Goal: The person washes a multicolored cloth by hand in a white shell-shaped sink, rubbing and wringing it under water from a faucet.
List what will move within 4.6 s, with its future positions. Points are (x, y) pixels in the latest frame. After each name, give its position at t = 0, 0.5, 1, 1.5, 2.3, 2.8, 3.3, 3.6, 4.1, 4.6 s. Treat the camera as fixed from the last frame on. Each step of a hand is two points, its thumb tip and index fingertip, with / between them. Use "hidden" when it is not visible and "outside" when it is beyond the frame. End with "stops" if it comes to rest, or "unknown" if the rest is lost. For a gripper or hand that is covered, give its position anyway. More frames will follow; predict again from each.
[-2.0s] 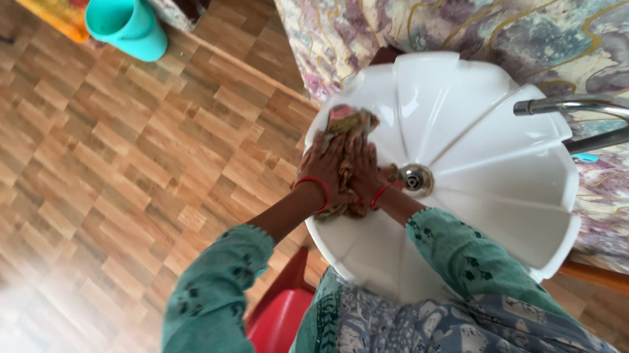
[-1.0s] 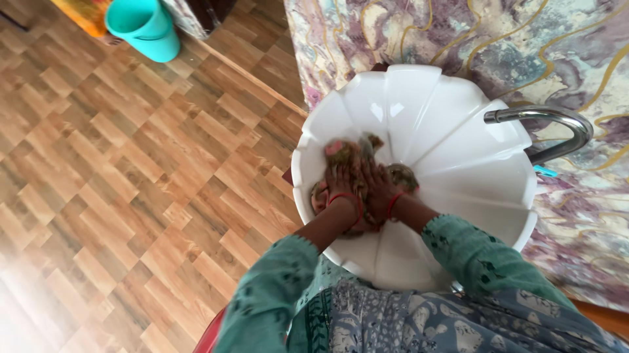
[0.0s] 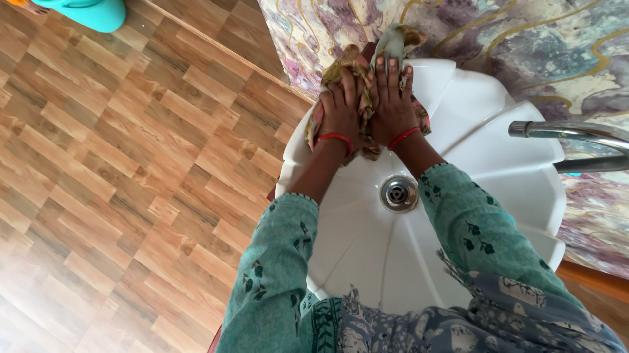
multicolored cloth: (366, 93) (365, 181) (341, 267) (365, 135) (414, 269) (425, 143) (401, 192) (367, 269) (359, 170) (371, 126)
left hand: (367, 139)/(355, 79) (371, 246)/(364, 174) (344, 343)/(344, 255) (369, 192)/(363, 129) (438, 338)/(433, 275) (426, 198)/(428, 138) (385, 227)/(396, 189) (374, 338)/(372, 268) (355, 222)/(359, 172) (379, 165)/(369, 115)
right hand: (368, 106)/(373, 70) (365, 193)/(371, 158) (350, 294)/(344, 259) (368, 152)/(373, 119) (430, 298)/(415, 247) (420, 161)/(439, 120) (402, 219)/(409, 176) (367, 292)/(368, 246) (362, 196)/(364, 155) (369, 155)/(378, 112)

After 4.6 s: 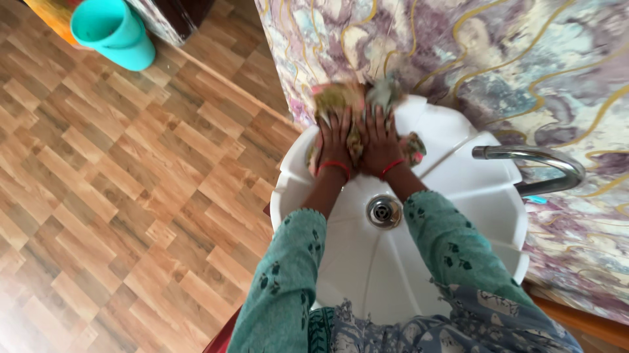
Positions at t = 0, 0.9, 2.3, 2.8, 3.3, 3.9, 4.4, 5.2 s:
multicolored cloth: (356, 127) (401, 224) (352, 257) (364, 189) (365, 186) (326, 203) (361, 149) (368, 139)
left hand: (362, 163)/(354, 118) (414, 272)/(415, 220) (364, 307)/(360, 265) (359, 234)/(369, 185) (363, 229)/(365, 176) (334, 252)/(341, 203) (346, 176)/(358, 155) (354, 146)/(385, 128)
right hand: (353, 153)/(362, 115) (406, 260)/(403, 213) (361, 288)/(355, 253) (361, 216)/(369, 176) (357, 210)/(371, 170) (327, 228)/(333, 201) (347, 165)/(374, 143) (337, 152)/(373, 136)

